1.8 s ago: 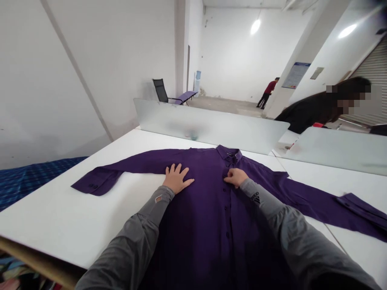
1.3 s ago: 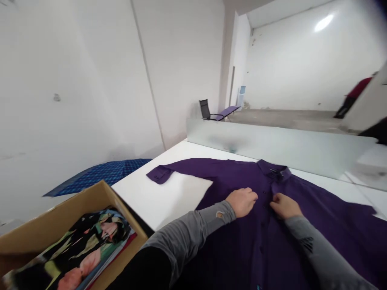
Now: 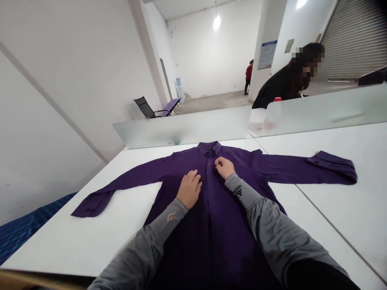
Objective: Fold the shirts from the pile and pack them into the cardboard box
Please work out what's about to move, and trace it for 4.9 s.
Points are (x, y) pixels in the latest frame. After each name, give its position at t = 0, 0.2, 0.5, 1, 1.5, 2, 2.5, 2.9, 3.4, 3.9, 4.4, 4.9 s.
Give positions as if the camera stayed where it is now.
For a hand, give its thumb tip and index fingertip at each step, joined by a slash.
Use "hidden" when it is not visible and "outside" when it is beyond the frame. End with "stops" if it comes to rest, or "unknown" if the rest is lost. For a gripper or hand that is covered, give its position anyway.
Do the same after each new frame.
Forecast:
purple button-up shirt: (209, 206) (210, 202) (210, 202) (210, 202) (210, 202) (210, 206) (210, 214) stops
left hand: (201, 182)/(202, 176) (199, 179)/(197, 168) (186, 171)/(184, 163) (172, 166)/(172, 161) (206, 243)/(208, 219) outside outside outside outside/(180, 283) outside outside outside
right hand: (213, 167)/(213, 164) (213, 168)/(215, 161) (217, 167)/(219, 162) (237, 160)/(239, 154) (229, 213)/(227, 197) outside (241, 275)/(244, 283) (242, 277)/(231, 260) (255, 279)/(246, 265) (252, 277)/(248, 273) outside/(207, 288) (220, 198)/(219, 197)

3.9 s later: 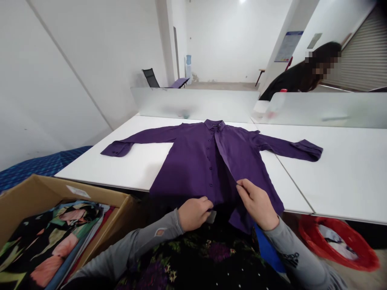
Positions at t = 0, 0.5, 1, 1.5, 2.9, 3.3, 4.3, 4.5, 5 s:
left hand: (210, 211)/(213, 210) (211, 209)/(210, 201) (200, 213)/(209, 209) (211, 209)/(219, 189) (207, 201)/(216, 197) (207, 200)/(215, 197) (205, 202)/(213, 197) (206, 204)/(212, 196) (205, 201)/(213, 195)
right hand: (238, 186)/(235, 187) (215, 202)/(209, 195) (222, 155)/(221, 154) (209, 128)/(211, 129) (216, 127)/(213, 126) (215, 127)/(213, 125) (220, 135)/(219, 136) (218, 135)/(218, 136) (218, 139)/(219, 140)

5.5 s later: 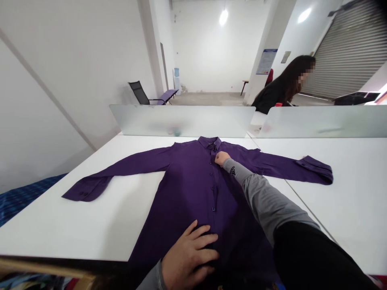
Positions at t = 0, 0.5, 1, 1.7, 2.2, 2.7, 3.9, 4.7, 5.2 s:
purple button-up shirt: (212, 195) (212, 196) (213, 198) (213, 200) (213, 199) (210, 201) (213, 206) (211, 196) (213, 196)
left hand: (210, 268)/(220, 258) (206, 257)/(216, 250) (203, 232)/(207, 232) (194, 199)/(196, 201) (205, 210)/(203, 208) (183, 226)/(188, 205) (182, 248)/(185, 237) (209, 257)/(215, 241) unknown
right hand: (214, 161)/(216, 160) (207, 177)/(208, 177) (220, 170)/(221, 172) (218, 190)/(215, 185) (217, 189)/(212, 183) (219, 190)/(215, 187) (218, 191)/(219, 193) (202, 149)/(202, 148) (212, 152)/(206, 146)

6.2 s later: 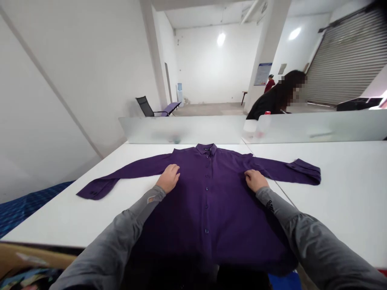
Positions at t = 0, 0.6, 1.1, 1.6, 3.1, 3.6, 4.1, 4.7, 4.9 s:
purple button-up shirt: (207, 197) (208, 190) (203, 189) (203, 196) stops
left hand: (179, 173)/(181, 170) (179, 151)/(177, 147) (175, 150)/(175, 149) (184, 172)/(183, 163) (163, 232)/(164, 214) (162, 235)/(163, 216) (176, 206)/(178, 195) (209, 191)/(203, 190) (204, 190)/(204, 194)
right hand: (247, 176)/(242, 174) (237, 154)/(240, 151) (230, 151)/(229, 150) (231, 164)/(233, 159) (294, 255)/(294, 258) (288, 243)/(289, 238) (227, 202)/(222, 192) (214, 190)/(214, 181) (212, 193)/(209, 184)

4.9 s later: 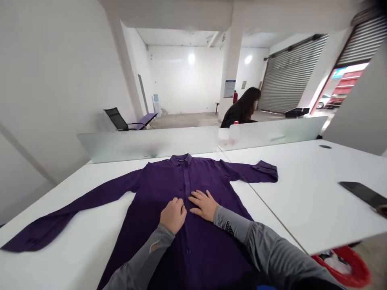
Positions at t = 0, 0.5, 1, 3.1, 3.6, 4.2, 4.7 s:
left hand: (184, 206)/(184, 210) (185, 195)/(185, 185) (186, 194)/(185, 185) (69, 198)/(60, 202) (122, 164)/(122, 164) (153, 184)/(151, 176) (154, 185)/(152, 180)
right hand: (192, 207)/(189, 197) (268, 167)/(263, 167) unknown

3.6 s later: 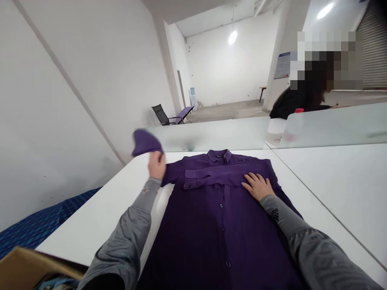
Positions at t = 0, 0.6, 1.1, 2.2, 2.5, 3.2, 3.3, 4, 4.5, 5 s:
purple button-up shirt: (222, 209) (222, 210) (223, 210) (222, 217) (222, 217) (225, 231) (225, 238) (230, 210) (224, 190) (225, 211)
left hand: (164, 159)/(164, 158) (189, 180)/(187, 172) (190, 181)/(188, 176) (227, 253)/(223, 225) outside outside/(157, 282) outside/(152, 285) (155, 187)/(160, 184) (181, 210)/(184, 195) (174, 228)/(186, 219)
right hand: (243, 182)/(244, 175) (249, 180)/(250, 173) (264, 181)/(261, 177) (226, 225)/(223, 208) outside outside outside (326, 189)/(324, 192) (273, 213)/(267, 197) (306, 249)/(276, 230)

